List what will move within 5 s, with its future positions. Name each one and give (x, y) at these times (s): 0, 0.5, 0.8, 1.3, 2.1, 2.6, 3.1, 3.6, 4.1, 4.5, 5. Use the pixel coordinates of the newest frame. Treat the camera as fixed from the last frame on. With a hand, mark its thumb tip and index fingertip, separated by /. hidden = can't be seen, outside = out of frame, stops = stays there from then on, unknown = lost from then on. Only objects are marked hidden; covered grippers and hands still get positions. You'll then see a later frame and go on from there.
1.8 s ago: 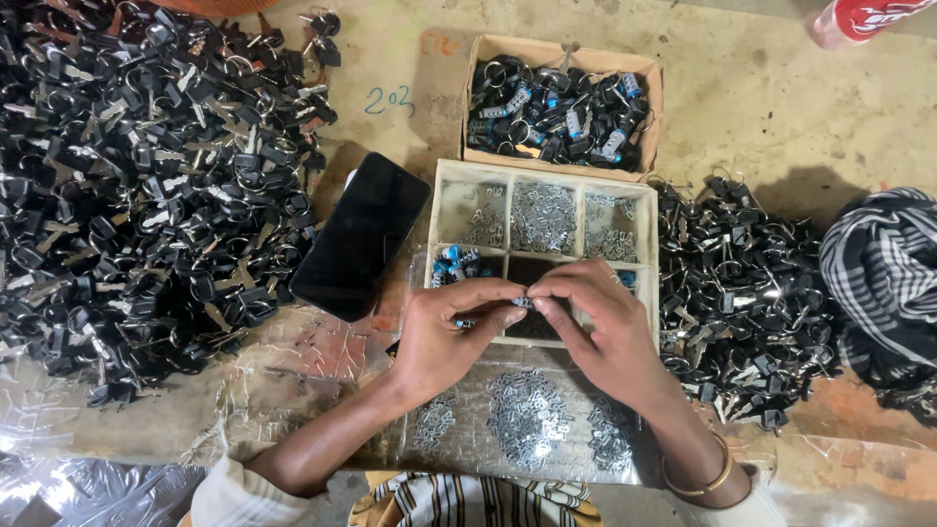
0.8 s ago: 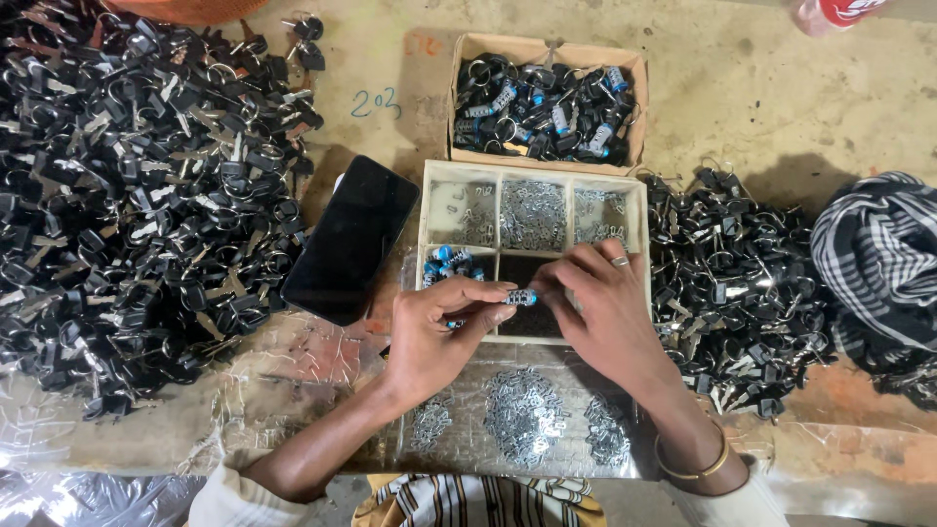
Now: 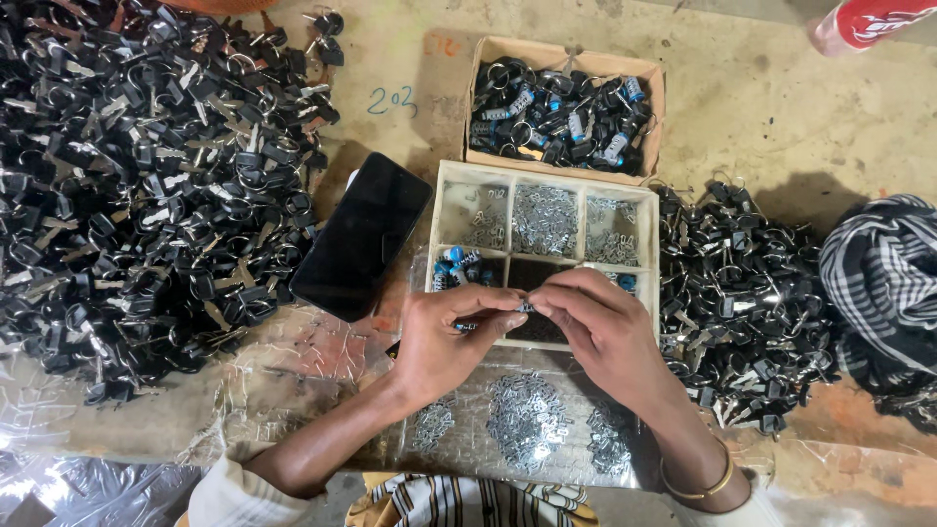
silver lock cylinder with blue cap: (526, 307) (530, 305) (532, 299) (515, 352) (494, 490) (506, 478) (503, 480) (494, 482) (493, 481) (496, 477) (500, 474)
left hand: (513, 319)/(514, 299) (514, 317)/(515, 298) (510, 313)/(512, 295) (488, 370)/(490, 350) (482, 506)/(479, 484) (496, 500)/(492, 477) (490, 498)/(487, 477) (481, 499)/(476, 477) (481, 500)/(476, 477) (485, 497)/(480, 473) (492, 492)/(487, 468)
right hand: (544, 311)/(539, 296) (549, 307)/(544, 292) (624, 286)/(610, 259) (605, 391)/(609, 379) (569, 503)/(566, 485) (536, 494)/(537, 476) (560, 470)/(562, 439) (560, 494)/(591, 441) (553, 500)/(569, 460) (569, 496)/(567, 482) (538, 489)/(539, 481)

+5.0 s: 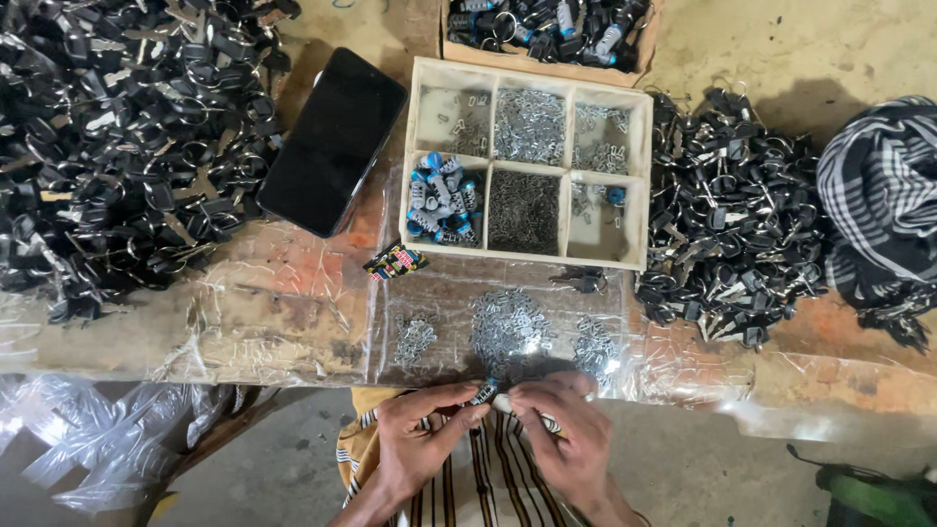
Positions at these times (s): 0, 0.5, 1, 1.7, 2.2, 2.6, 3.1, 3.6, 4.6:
left hand: (477, 409)/(471, 387) (478, 412)/(476, 393) (472, 426)/(469, 405) (478, 417)/(472, 393) (483, 426)/(483, 412) (473, 418)/(466, 397) (479, 413)/(474, 391) (475, 422)/(473, 405) (478, 409)/(471, 388)
right hand: (520, 404)/(522, 395) (496, 403)/(511, 396) (514, 413)/(520, 396) (517, 412)/(509, 394) (507, 423)/(511, 405) (527, 407)/(528, 392) (506, 410)/(512, 397) (513, 414)/(519, 401) (500, 406)/(519, 384)

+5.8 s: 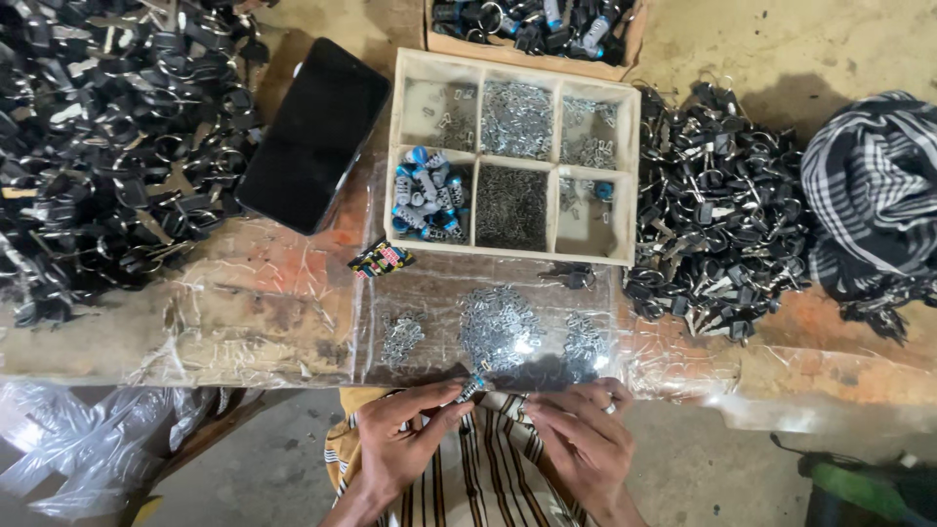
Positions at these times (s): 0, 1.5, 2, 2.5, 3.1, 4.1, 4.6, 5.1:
silver lock cylinder with blue cap: (471, 388) (463, 385) (474, 380) (463, 379) (458, 380) (537, 98) outside outside
black-headed keys on a ring: (568, 275) (568, 275) (581, 272) (549, 388) (484, 387) hidden hidden hidden
left hand: (462, 406)/(455, 387) (458, 385)/(457, 365) (469, 386)/(469, 368) (455, 378)/(430, 367) (454, 385)/(403, 386) (442, 392)/(428, 377) (434, 250)/(439, 229) (451, 203)/(455, 190)
right hand: (530, 414)/(536, 405) (596, 278)/(607, 272) (590, 287)/(591, 273) (546, 386)/(552, 370) (512, 426)/(498, 398) (636, 44)/(642, 37) (680, 284)/(698, 262) (696, 286)/(693, 265)

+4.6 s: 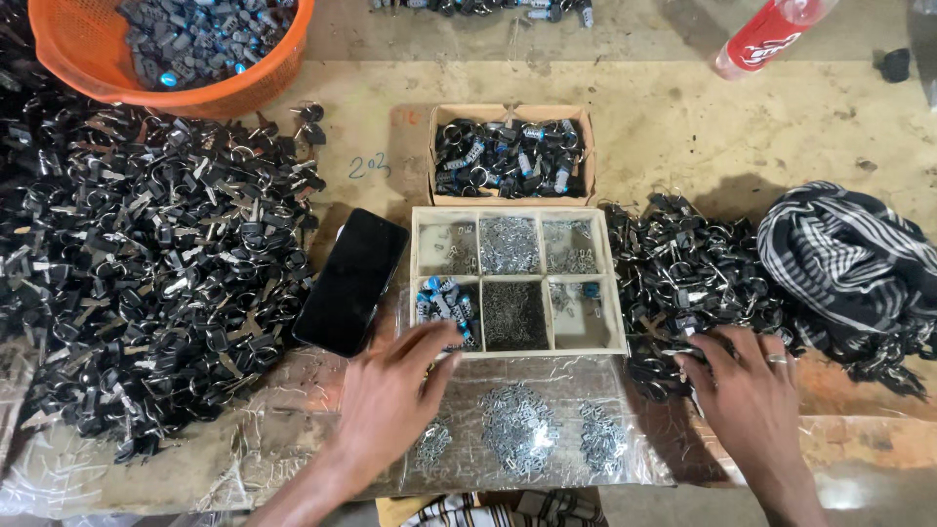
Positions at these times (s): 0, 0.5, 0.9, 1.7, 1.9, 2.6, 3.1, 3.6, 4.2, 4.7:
silver lock cylinder with blue cap: hidden hidden (507, 330) (508, 316) (506, 315) (505, 311) (504, 319) stops
black-headed keys on a ring: hidden (684, 355) (646, 371) (594, 372) hidden hidden hidden hidden hidden hidden
left hand: (452, 359)/(455, 340) (464, 316)/(465, 305) (508, 342)/(516, 321) (503, 331)/(508, 312) (500, 331)/(506, 307) (500, 330)/(500, 302) (503, 333)/(498, 313) stops
right hand: (682, 364)/(693, 342) (693, 365)/(686, 345) (652, 381)/(651, 384) (591, 387)/(590, 369) (577, 366)/(574, 349) (534, 299)/(539, 292) (524, 317)/(514, 304) (515, 318)/(509, 303) (521, 317)/(514, 305) (518, 326)/(505, 313)

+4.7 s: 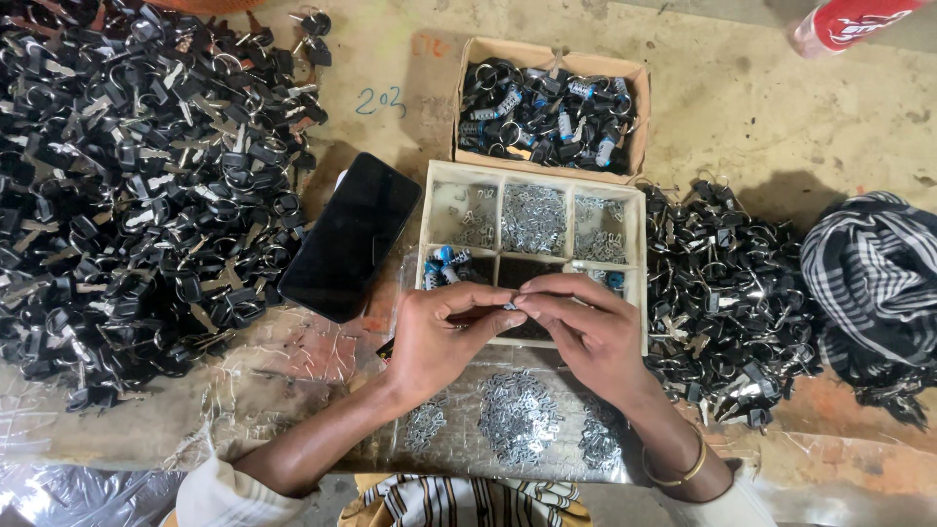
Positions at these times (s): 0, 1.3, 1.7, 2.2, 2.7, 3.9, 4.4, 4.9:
silver lock cylinder with blue cap: (511, 305) (515, 306) (522, 304) (517, 310) (525, 301) (518, 305) (523, 295) (512, 325)
left hand: (513, 316)/(512, 295) (513, 318)/(509, 297) (510, 315)/(510, 296) (506, 316)/(507, 301) (507, 314)/(506, 299) (506, 317)/(506, 302) (508, 311)/(507, 296) (490, 341)/(487, 325)
right hand: (532, 310)/(520, 296) (530, 303)/(529, 292) (540, 300)/(535, 287) (535, 310)/(526, 295) (551, 292)/(553, 284) (535, 307)/(531, 292) (592, 294)/(566, 267) (592, 396)/(603, 384)

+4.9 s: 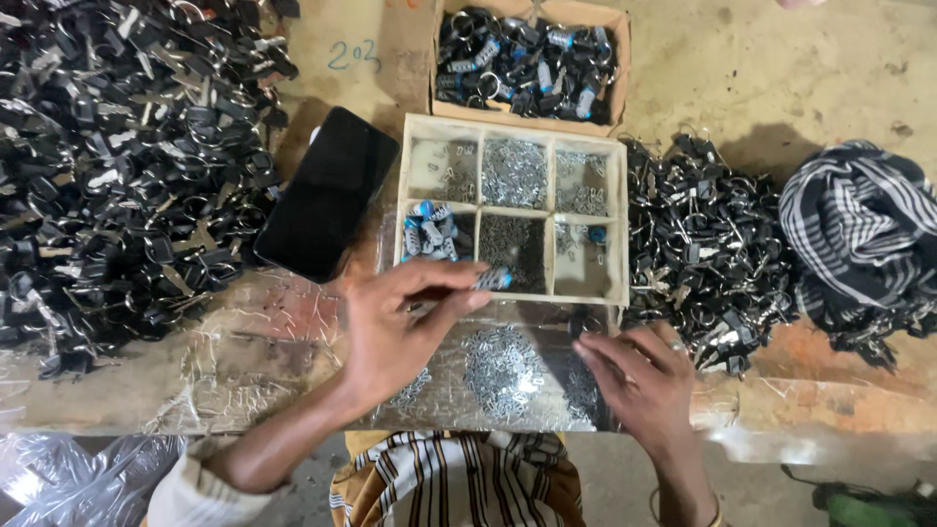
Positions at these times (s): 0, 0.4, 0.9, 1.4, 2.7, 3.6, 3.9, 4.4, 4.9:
silver lock cylinder with blue cap: (493, 280) (462, 431) (470, 437) (475, 425) (478, 429) (474, 430) (457, 422) (461, 425) (477, 425)
left hand: (471, 296)/(468, 280) (452, 448)/(447, 420) (460, 452)/(453, 434) (467, 442)/(461, 421) (468, 445)/(465, 423) (463, 445)/(462, 427) (445, 443)/(443, 423) (455, 444)/(448, 425) (468, 442)/(463, 425)
right hand: (575, 354)/(586, 341) (542, 459)/(556, 421) (541, 448)/(544, 425) (516, 447)/(502, 420) (522, 434)/(524, 423) (497, 442)/(498, 417) (481, 442)/(488, 412) (490, 442)/(493, 432) (492, 439)/(510, 405)

